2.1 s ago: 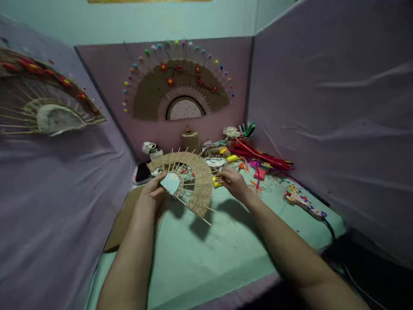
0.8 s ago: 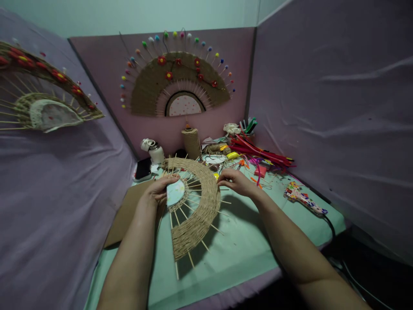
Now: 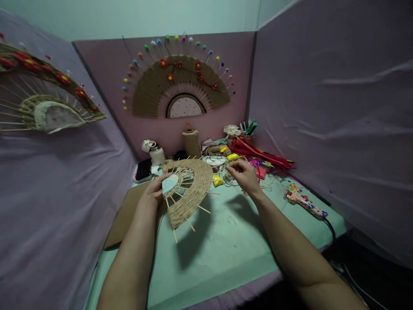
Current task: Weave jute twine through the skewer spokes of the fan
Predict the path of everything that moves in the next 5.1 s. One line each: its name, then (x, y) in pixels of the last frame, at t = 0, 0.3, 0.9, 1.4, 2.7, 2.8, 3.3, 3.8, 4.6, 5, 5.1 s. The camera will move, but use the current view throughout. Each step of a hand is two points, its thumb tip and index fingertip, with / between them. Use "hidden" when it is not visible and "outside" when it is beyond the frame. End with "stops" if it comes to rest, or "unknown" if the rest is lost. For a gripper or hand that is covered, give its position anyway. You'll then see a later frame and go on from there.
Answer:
woven jute fan with skewer spokes and pale blue center: (187, 184) (185, 183) (184, 182) (187, 186) (190, 194) (190, 197) (190, 202) (193, 207) (198, 207) (193, 229) (193, 234)
strand of jute twine: (226, 168) (225, 168) (227, 167) (224, 172) (220, 177) (220, 177) (221, 176) (226, 171) (230, 166) (222, 175) (221, 177)
left hand: (172, 176)/(178, 175) (171, 174)/(174, 173) (172, 175)/(176, 174) (174, 175)/(178, 174) (173, 178)/(175, 171) (173, 178)/(175, 172) (176, 180)/(177, 174) (180, 181)/(183, 175) (187, 181)/(189, 176) (180, 198)/(184, 192) (180, 202)/(184, 196)
right hand: (227, 167)/(229, 169) (226, 167)/(228, 170) (227, 166)/(230, 169) (222, 170)/(230, 175) (218, 178)/(221, 181) (219, 177)/(221, 180) (221, 175)/(223, 176) (225, 170)/(227, 172) (230, 166)/(230, 169) (222, 176)/(223, 178) (221, 178)/(221, 180)

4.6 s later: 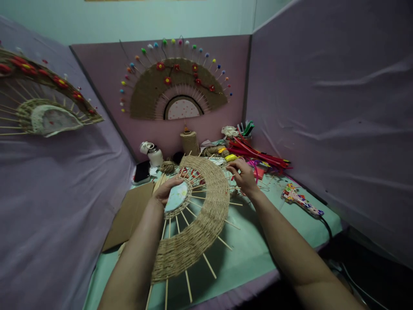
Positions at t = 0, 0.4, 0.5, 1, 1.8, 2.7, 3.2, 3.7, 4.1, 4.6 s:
woven jute fan with skewer spokes and pale blue center: (196, 208) (191, 231) (191, 235) (192, 244) (197, 240) (196, 245) (199, 248) (203, 252) (203, 248) (204, 248)
strand of jute twine: (227, 167) (220, 176) (218, 178) (223, 180) (218, 189) (221, 175) (221, 177) (218, 182) stops
left hand: (184, 182)/(187, 177) (178, 199)/(182, 194) (178, 204)/(182, 197) (180, 210)/(185, 202) (179, 213)/(186, 204) (189, 205)/(193, 207) (193, 210)/(198, 211) (197, 212)/(203, 214) (193, 207)/(200, 209) (192, 207)/(200, 208)
right hand: (227, 167)/(227, 170) (220, 177)/(220, 179) (218, 179)/(219, 181) (222, 180)/(223, 179) (218, 191)/(218, 189) (221, 175)/(223, 177) (220, 177)/(222, 178) (217, 183)/(218, 184) (213, 187)/(215, 189) (216, 187)/(215, 188)

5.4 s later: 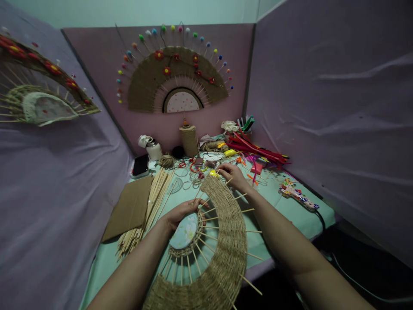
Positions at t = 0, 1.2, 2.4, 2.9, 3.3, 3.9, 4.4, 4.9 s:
woven jute fan with skewer spokes and pale blue center: (206, 243) (207, 243) (207, 241) (209, 234) (207, 243) (205, 242) (196, 243) (188, 242)
strand of jute twine: (217, 171) (216, 174) (217, 175) (220, 174) (213, 180) (212, 183) (219, 175) (255, 153)
left hand: (199, 203)/(207, 206) (202, 202)/(208, 205) (202, 201)/(206, 201) (197, 195)/(202, 195) (197, 193)/(201, 191) (200, 175)/(202, 177) (183, 178)/(185, 177) (168, 178)/(172, 176)
right hand: (218, 170)/(216, 172) (214, 175)/(214, 177) (217, 175)/(217, 176) (226, 167)/(213, 179) (214, 181)/(209, 185) (213, 186)/(207, 188) (224, 184)/(217, 178) (259, 149)/(254, 153)

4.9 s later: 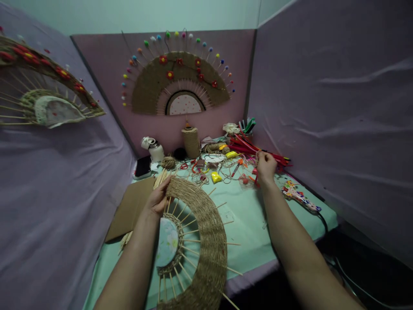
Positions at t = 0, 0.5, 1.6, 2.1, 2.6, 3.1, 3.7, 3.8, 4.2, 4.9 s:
woven jute fan with skewer spokes and pale blue center: (190, 243) (192, 243) (194, 244) (194, 245) (196, 245) (194, 226) (192, 220) (192, 219) (194, 219) (192, 213)
strand of jute twine: (257, 155) (226, 164) (213, 181) (214, 192) (216, 193) (215, 180) (213, 175) stops
left hand: (171, 179)/(175, 177) (173, 180)/(177, 178) (179, 182)/(181, 180) (178, 185)/(181, 183) (180, 217)/(184, 205) (177, 198)/(173, 197) (174, 194)/(168, 197) (174, 194)/(168, 197) (174, 195)/(170, 195) (171, 192)/(165, 195)
right hand: (261, 151)/(256, 155) (228, 169)/(223, 163) (213, 182)/(213, 183) (215, 193)/(216, 196) (220, 193)/(217, 196) (219, 177)/(211, 184) (216, 178)/(211, 176) (218, 175)/(212, 174) (220, 172)/(213, 178) (217, 174)/(215, 180)

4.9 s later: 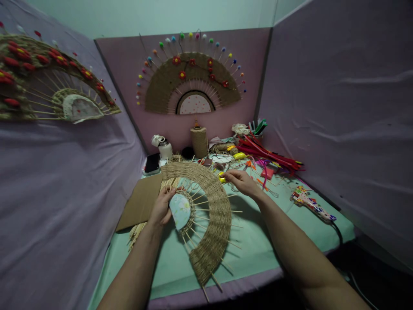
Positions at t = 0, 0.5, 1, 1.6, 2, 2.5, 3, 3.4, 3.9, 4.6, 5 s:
woven jute fan with skewer spokes and pale blue center: (197, 211) (195, 205) (193, 201) (189, 196) (187, 195) (184, 192) (183, 190) (184, 190) (187, 181) (177, 176) (173, 175)
strand of jute twine: (223, 175) (223, 174) (225, 176) (219, 178) (222, 177) (222, 176) (217, 178) (216, 180) (224, 173) (223, 170) (219, 176)
left hand: (178, 189)/(172, 191) (174, 188)/(169, 189) (170, 187)/(168, 186) (167, 186)/(162, 188) (165, 186)/(161, 188) (162, 186)/(158, 188) (160, 187)/(159, 186) (163, 186)/(166, 183) (178, 193)/(179, 187) (174, 190)/(174, 183) (173, 189)/(173, 183)
right hand: (225, 174)/(223, 180) (224, 175)/(223, 179) (226, 173)/(222, 179) (220, 179)/(221, 183) (221, 177)/(223, 182) (223, 177)/(222, 181) (221, 178)/(216, 179) (216, 181)/(215, 182) (228, 168)/(222, 173) (225, 171)/(221, 173) (222, 179)/(216, 178)

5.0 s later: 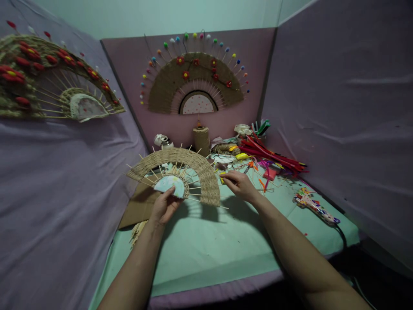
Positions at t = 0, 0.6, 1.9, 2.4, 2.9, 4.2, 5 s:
woven jute fan with skewer spokes and pale blue center: (176, 174) (185, 165) (176, 165) (177, 166) (175, 166) (186, 170) (190, 172)
strand of jute twine: (221, 176) (230, 171) (225, 175) (224, 174) (221, 179) (228, 177) (228, 174)
left hand: (175, 188)/(175, 182) (180, 177)/(181, 172) (178, 178)/(177, 174) (174, 178)/(175, 174) (176, 177)/(175, 173) (182, 180)/(183, 174) (182, 181)/(184, 174)
right hand: (224, 179)/(218, 178) (234, 168)/(224, 166) (227, 177)/(224, 178) (225, 177)/(221, 178) (222, 182)/(218, 182) (227, 176)/(230, 178) (227, 175)/(229, 177)

